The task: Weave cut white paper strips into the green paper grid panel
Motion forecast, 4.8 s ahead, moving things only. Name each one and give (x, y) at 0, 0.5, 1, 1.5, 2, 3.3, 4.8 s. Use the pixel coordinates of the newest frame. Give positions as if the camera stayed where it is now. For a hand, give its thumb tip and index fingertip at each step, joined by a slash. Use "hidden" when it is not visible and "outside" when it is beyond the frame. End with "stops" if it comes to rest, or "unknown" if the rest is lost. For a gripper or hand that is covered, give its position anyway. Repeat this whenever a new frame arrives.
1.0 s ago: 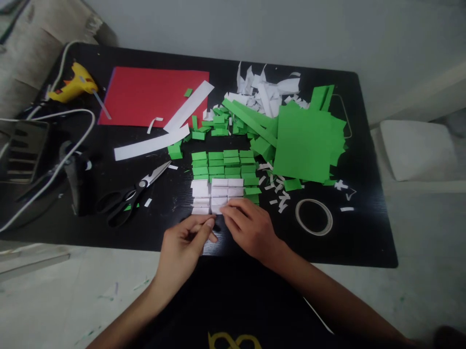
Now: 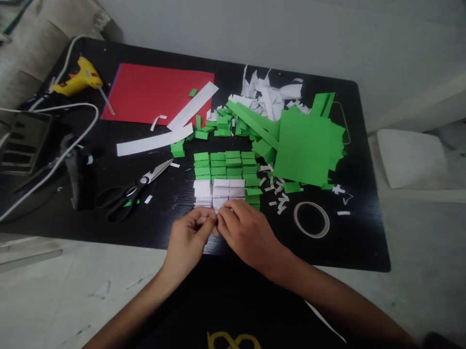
small white tape strip: hidden (218, 212) (269, 189) hidden hidden hidden hidden
left hand: (218, 213)/(219, 218) (218, 214)/(220, 217) (219, 213)/(218, 219) (211, 214)/(213, 205) (214, 204)/(218, 204) (213, 198)/(214, 198) (214, 210)/(221, 204)
right hand: (221, 217)/(222, 223) (223, 215)/(222, 220) (279, 191)/(275, 191) (257, 203)/(251, 199) (231, 210)/(227, 204) (228, 202)/(219, 202) (221, 217)/(216, 203)

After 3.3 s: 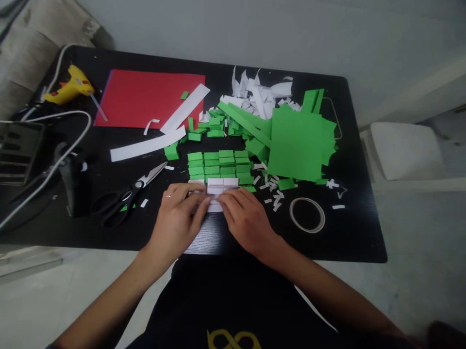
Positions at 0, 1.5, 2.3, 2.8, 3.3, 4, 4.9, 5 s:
black-handled scissors: (131, 191) (131, 191) (131, 191) (129, 196) (162, 208) (216, 229) (215, 237) (214, 236)
roll of white tape: (307, 214) (307, 214) (305, 214) (285, 239) (280, 240) (297, 257) (294, 270) (296, 276)
left hand: (208, 199)/(209, 199) (210, 210)/(216, 204) (122, 205)/(115, 201) (118, 227)/(120, 209) unknown
right hand: (223, 201)/(215, 202) (217, 218)/(211, 204) (296, 223)/(291, 192) (283, 247)/(276, 206) (278, 239)/(270, 205) (299, 256)/(284, 220) (294, 270)/(273, 236) (295, 275)/(274, 244)

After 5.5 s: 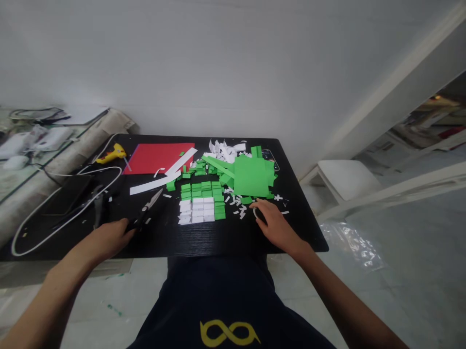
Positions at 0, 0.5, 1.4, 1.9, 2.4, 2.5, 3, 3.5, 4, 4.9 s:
small white tape strip: hidden (233, 200) (203, 221) (194, 215) (198, 213) (198, 213) (200, 213) hidden hidden hidden
left hand: (136, 228)/(128, 234) (136, 224)/(126, 230) (200, 223)/(199, 229) (180, 221)/(181, 222) (193, 218)/(196, 218) stops
right hand: (258, 218)/(248, 208) (232, 232)/(229, 200) (207, 252)/(201, 217) (201, 218)/(196, 219) (203, 214)/(198, 215) (203, 214)/(198, 215) (204, 216)/(199, 216) (199, 215)/(199, 219) (199, 215)/(199, 217) (201, 214)/(201, 216)

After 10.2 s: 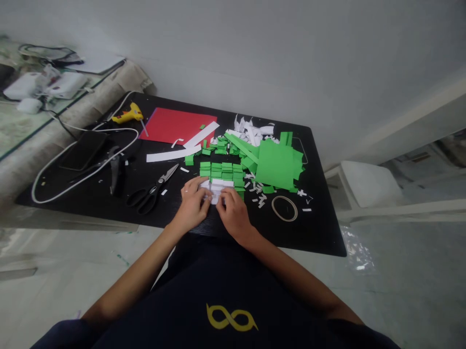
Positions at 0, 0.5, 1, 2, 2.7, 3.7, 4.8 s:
roll of white tape: (285, 208) (285, 208) (285, 208) (285, 208) (285, 208) (276, 204) (243, 208)
left hand: (209, 196)/(212, 198) (211, 197)/(213, 193) (210, 196)/(212, 195) (209, 199)/(212, 197) (203, 202)/(202, 192) (197, 200)/(202, 199) (150, 195)/(143, 195)
right hand: (221, 197)/(216, 199) (277, 187)/(273, 188) (238, 198)/(231, 194) (217, 205)/(215, 205) (216, 214)/(209, 203) (267, 207)/(264, 195) (247, 204)/(241, 193)

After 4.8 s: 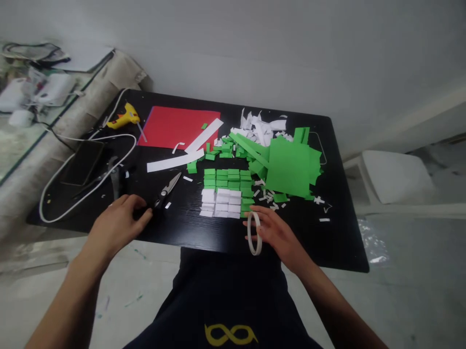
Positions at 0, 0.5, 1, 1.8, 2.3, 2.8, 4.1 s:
black-handled scissors: (159, 199) (161, 203) (179, 209) (186, 213) (187, 221) (193, 234) (157, 204)
roll of white tape: (254, 233) (235, 244) (243, 245) (244, 245) (243, 245) (242, 246) (278, 224)
left hand: (153, 210)/(147, 209) (157, 217)/(148, 216) (177, 231)/(171, 227) (186, 233)/(170, 231) (188, 239)/(171, 236) (184, 244)/(172, 248) (156, 217)/(146, 222)
right hand: (258, 227)/(250, 210) (233, 259)/(231, 220) (240, 251)/(236, 218) (242, 256)/(239, 219) (241, 256)/(239, 218) (240, 253)/(234, 219) (273, 233)/(266, 213)

